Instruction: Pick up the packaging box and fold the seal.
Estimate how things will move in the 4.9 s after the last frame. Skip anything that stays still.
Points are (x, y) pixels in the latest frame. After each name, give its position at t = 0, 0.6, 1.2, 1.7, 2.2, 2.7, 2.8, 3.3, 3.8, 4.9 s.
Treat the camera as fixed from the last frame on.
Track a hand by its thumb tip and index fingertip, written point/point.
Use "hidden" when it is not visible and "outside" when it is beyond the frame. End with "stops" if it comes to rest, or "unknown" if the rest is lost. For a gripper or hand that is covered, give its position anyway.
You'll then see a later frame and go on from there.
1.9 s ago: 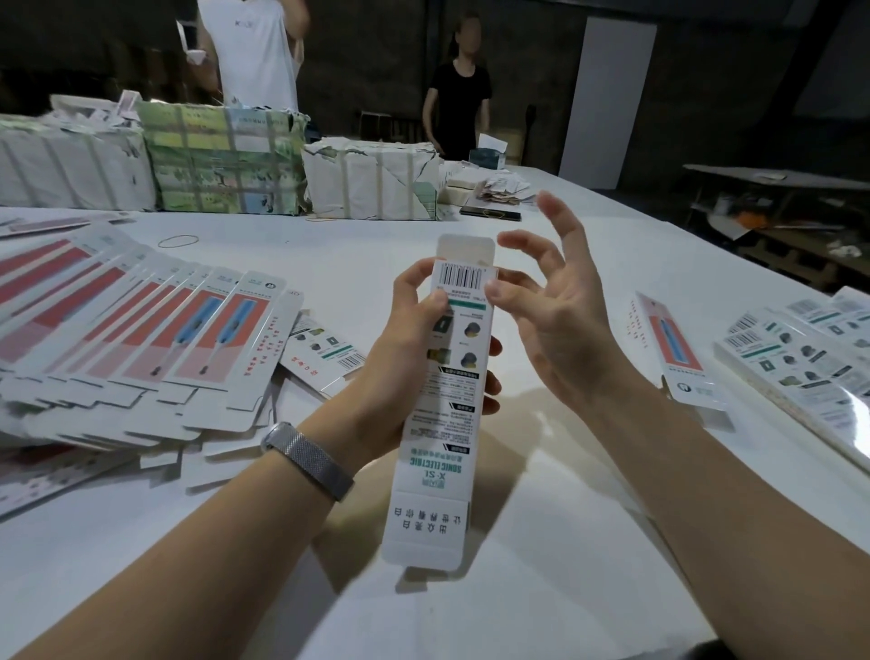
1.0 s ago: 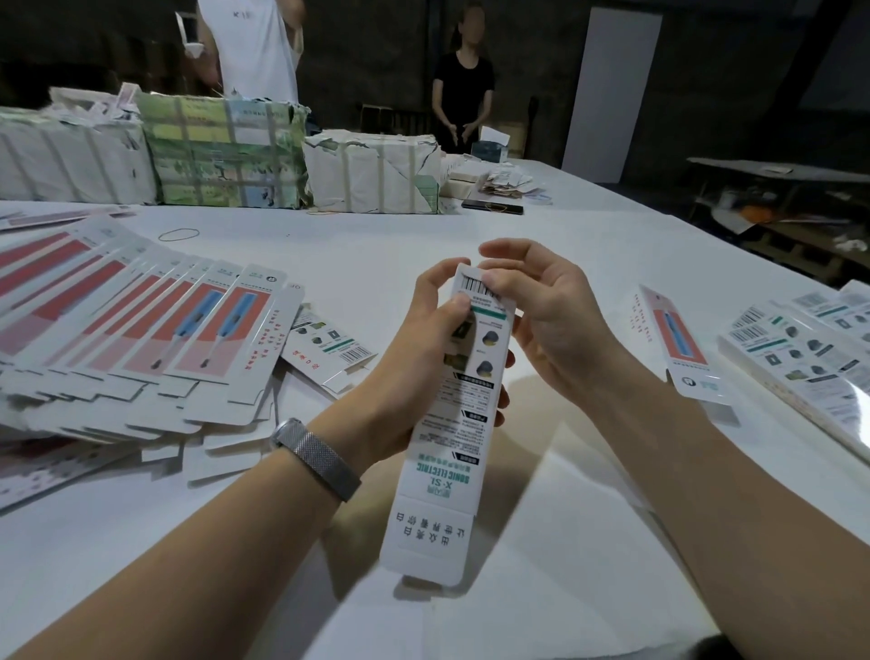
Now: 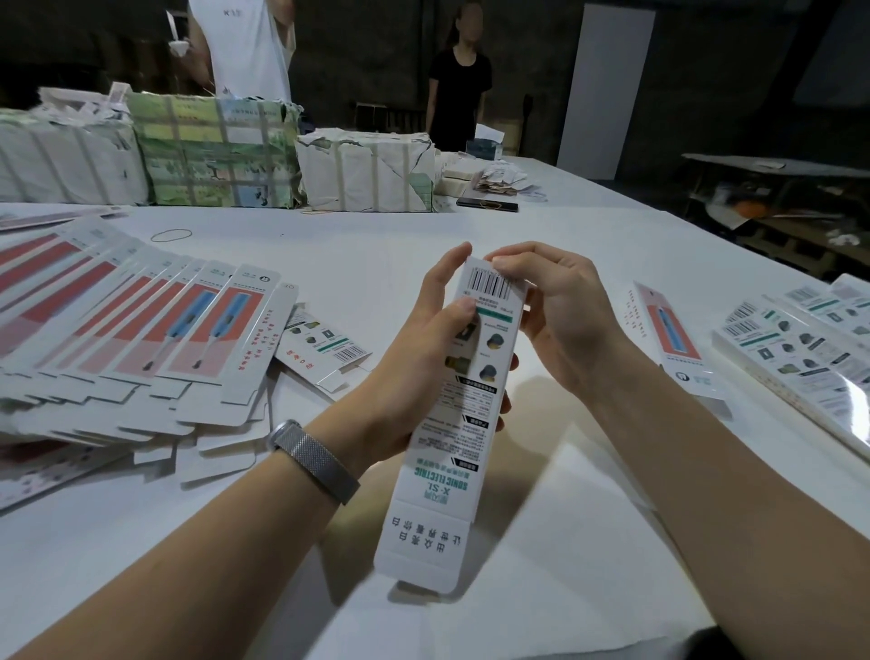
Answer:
white and pink toothbrush box: (454, 422) (440, 413) (531, 363) (831, 398) (766, 394) stops
white and pink toothbrush box: (224, 329) (224, 329) (224, 329) (224, 329) (224, 329) (224, 329) (220, 327) (316, 348) (413, 292) (421, 411)
left hand: (465, 296)/(472, 242) (449, 284)/(466, 253) (477, 290)/(436, 195) (487, 328)/(490, 279) (422, 333)/(449, 323) (337, 337)/(327, 306) (320, 342)/(312, 307) (351, 348)/(346, 296) (393, 271)/(375, 205) (436, 265)/(497, 332)
right hand: (497, 260)/(490, 273) (502, 238)/(461, 256) (450, 287)/(452, 228) (705, 325)/(712, 289) (674, 286)/(655, 286) (420, 308)/(405, 313) (433, 313)/(419, 317) (461, 293)/(444, 294) (459, 255)/(465, 222) (444, 278)/(467, 260)

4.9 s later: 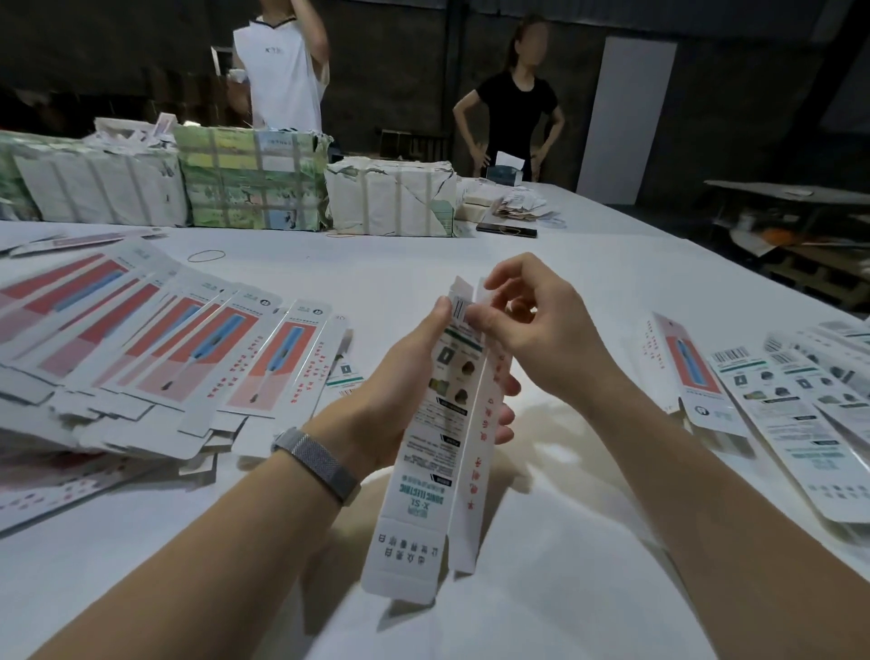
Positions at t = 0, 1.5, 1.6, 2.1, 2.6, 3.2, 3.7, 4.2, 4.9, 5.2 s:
white and pink toothbrush box: (438, 438) (452, 425) (452, 426) (453, 439) (461, 443) (465, 453) (471, 455) (461, 446) (570, 387) (842, 388)
left hand: (456, 295)/(514, 362) (434, 290)/(460, 291) (439, 291)/(462, 294) (450, 295)/(477, 309) (459, 299)/(473, 295) (471, 302)/(484, 300) (486, 312)/(488, 273) (462, 301)/(475, 293) (483, 263)/(462, 221) (470, 311)/(488, 283)
right hand: (463, 307)/(485, 291) (477, 295)/(489, 259) (484, 295)/(485, 260) (495, 299)/(494, 283) (500, 298)/(526, 235) (487, 309)/(473, 302) (504, 292)/(492, 304) (511, 262)/(466, 290) (474, 312)/(479, 252) (746, 301)/(743, 289)

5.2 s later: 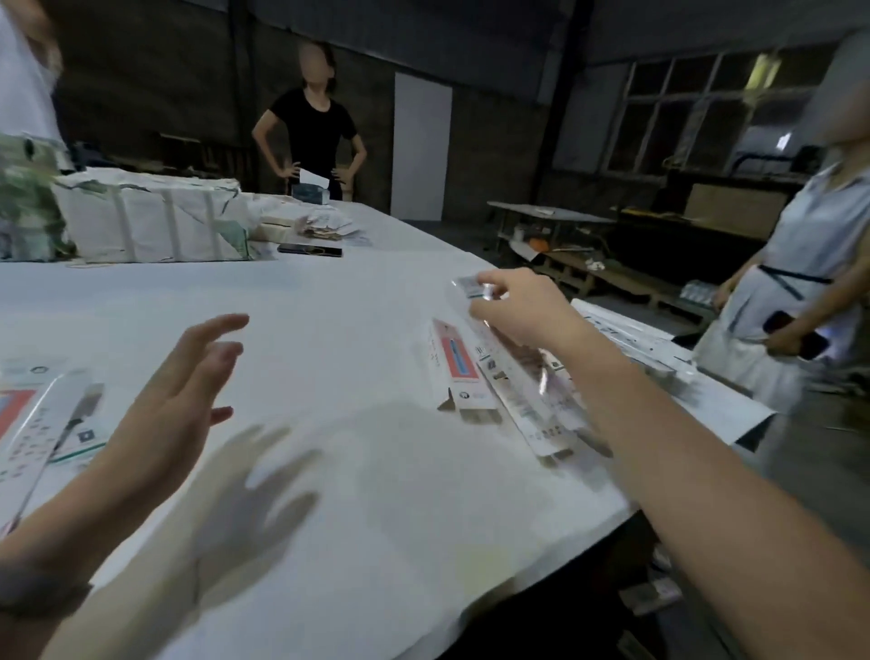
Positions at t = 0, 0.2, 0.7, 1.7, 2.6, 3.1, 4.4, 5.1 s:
white and pink toothbrush box: (523, 361) (558, 374) (548, 373) stops
white and pink toothbrush box: (20, 435) (20, 435) outside (203, 418) (194, 474) (210, 477) (222, 478) (225, 492)
left hand: (217, 345)/(242, 313) (234, 366)/(263, 354) (157, 419)/(139, 374) (194, 396)/(202, 297) (220, 339)/(289, 362) (222, 340)/(234, 302) (224, 343)/(228, 313) (247, 352)/(246, 317)
right hand: (474, 304)/(475, 294) (513, 332)/(518, 328) (298, 332)/(290, 337) (238, 338)/(228, 302) (247, 327)/(277, 320) (257, 316)/(282, 298) (274, 340)/(277, 282) (254, 333)/(246, 333)

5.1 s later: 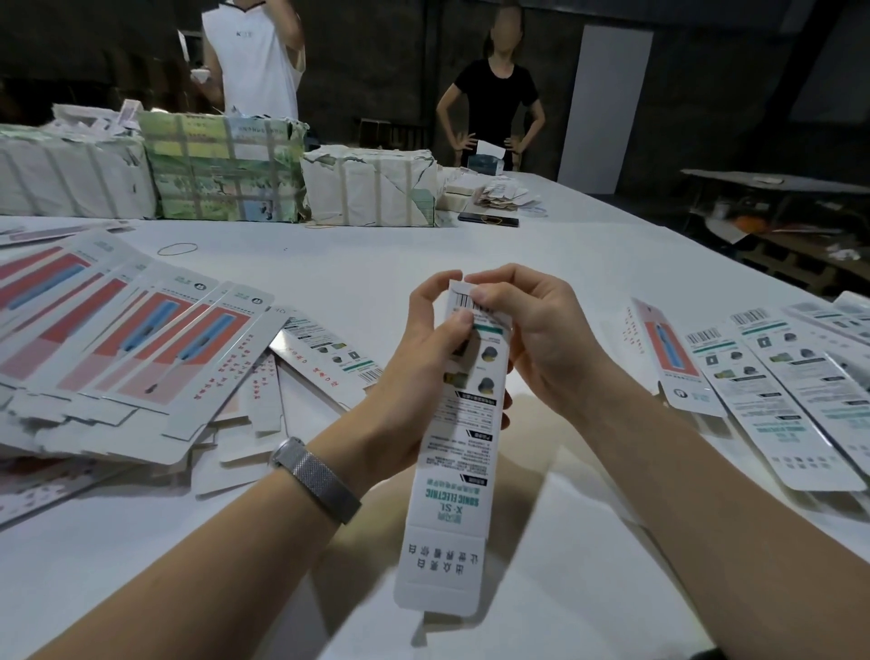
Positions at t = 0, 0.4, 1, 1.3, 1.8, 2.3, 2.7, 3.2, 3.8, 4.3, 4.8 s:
white and pink toothbrush box: (459, 442) (468, 441) (448, 436) (456, 427) (645, 350) outside (838, 350) stops
white and pink toothbrush box: (328, 357) (328, 357) (328, 357) (328, 357) (328, 357) (328, 357) (328, 357) (297, 347) (375, 372) (472, 341) (454, 345)
left hand: (468, 309)/(470, 274) (473, 313)/(474, 260) (453, 300)/(460, 271) (451, 290)/(461, 264) (450, 269)/(436, 209) (448, 305)/(468, 295) (406, 365)/(390, 336) (390, 361)/(357, 351) (369, 335)/(358, 253) (478, 324)/(484, 298) (433, 291)/(453, 264)
right hand: (472, 291)/(465, 291) (485, 281)/(473, 291) (496, 253)/(452, 275) (541, 232)/(451, 264) (527, 270)/(524, 211) (823, 318)/(824, 306) (551, 254)/(533, 281) (448, 317)/(430, 328) (451, 318)/(447, 305) (467, 287)/(465, 260) (457, 298)/(498, 215)

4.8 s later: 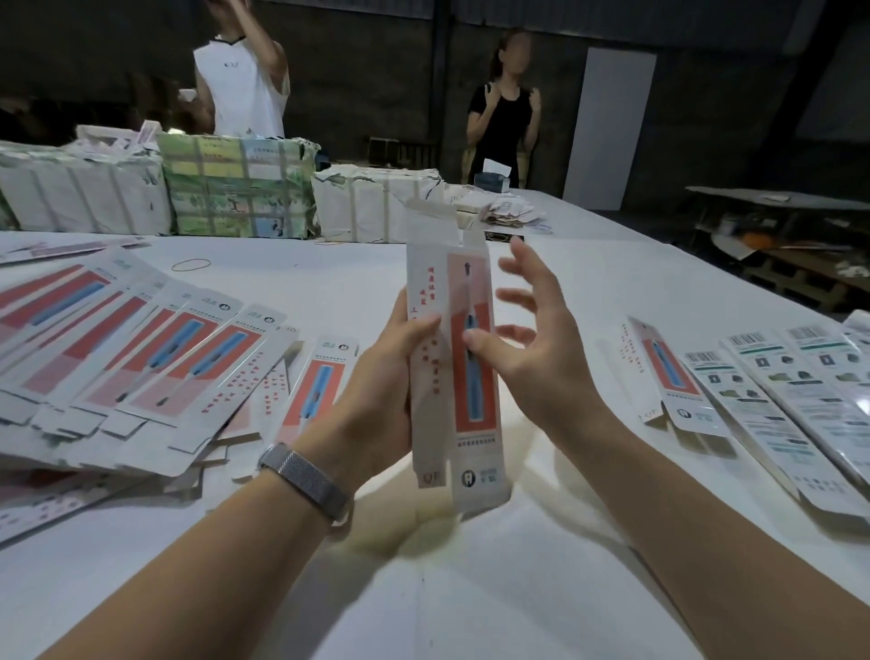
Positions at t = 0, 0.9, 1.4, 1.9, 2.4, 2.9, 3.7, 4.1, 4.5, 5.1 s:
white and pink toothbrush box: (461, 367) (460, 399) (463, 418) (468, 440) (472, 460) (476, 462) (464, 464) (463, 447) (509, 367) (800, 401)
left hand: (440, 310)/(460, 284) (437, 296)/(502, 343) (456, 302)/(424, 265) (455, 313)/(463, 291) (474, 330)/(480, 298) (485, 334)/(483, 289) (476, 324)/(482, 300) (454, 312)/(461, 292) (440, 289)/(422, 270) (393, 397)/(375, 382)
right hand: (463, 317)/(504, 237) (513, 281)/(511, 256) (485, 311)/(477, 274) (482, 323)/(485, 298) (493, 299)/(489, 313) (499, 304)/(490, 314) (518, 280)/(485, 305) (553, 260)/(467, 277) (452, 357)/(466, 281) (729, 358)/(758, 347)

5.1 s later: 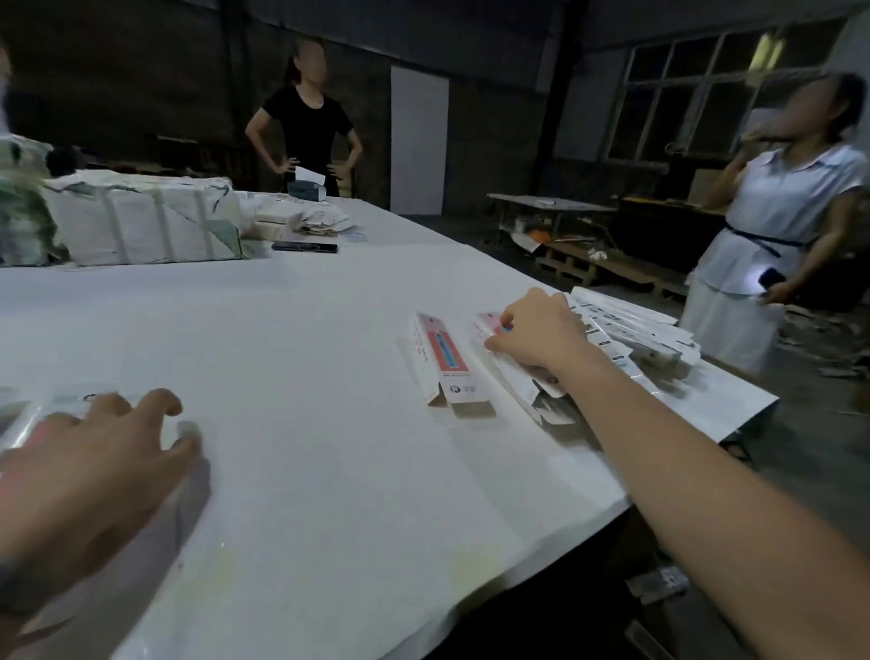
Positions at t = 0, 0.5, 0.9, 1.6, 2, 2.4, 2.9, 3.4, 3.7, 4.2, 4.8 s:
white and pink toothbrush box: (527, 361) (487, 365) stops
white and pink toothbrush box: (61, 419) (93, 422) (103, 430) (127, 451) (133, 478) (161, 488) (155, 456) (181, 476) (182, 478) (186, 492) (194, 495)
left hand: (174, 440)/(152, 428) (175, 436)/(171, 387) (152, 355)/(144, 283) (126, 316)/(231, 333) (184, 332)/(270, 374) (212, 338)/(288, 384) (144, 322)/(170, 286) (179, 334)/(207, 322) (197, 335)/(222, 315) (208, 336)/(225, 311) (232, 346)/(213, 295)
right hand: (485, 336)/(505, 324) (209, 358)/(205, 369) (194, 346)/(202, 328) (207, 360)/(203, 263) (218, 311)/(239, 303) (248, 310)/(289, 305) (213, 324)/(223, 279) (240, 341)/(222, 297) (248, 313)/(253, 283) (253, 299)/(254, 276) (248, 318)/(233, 329)

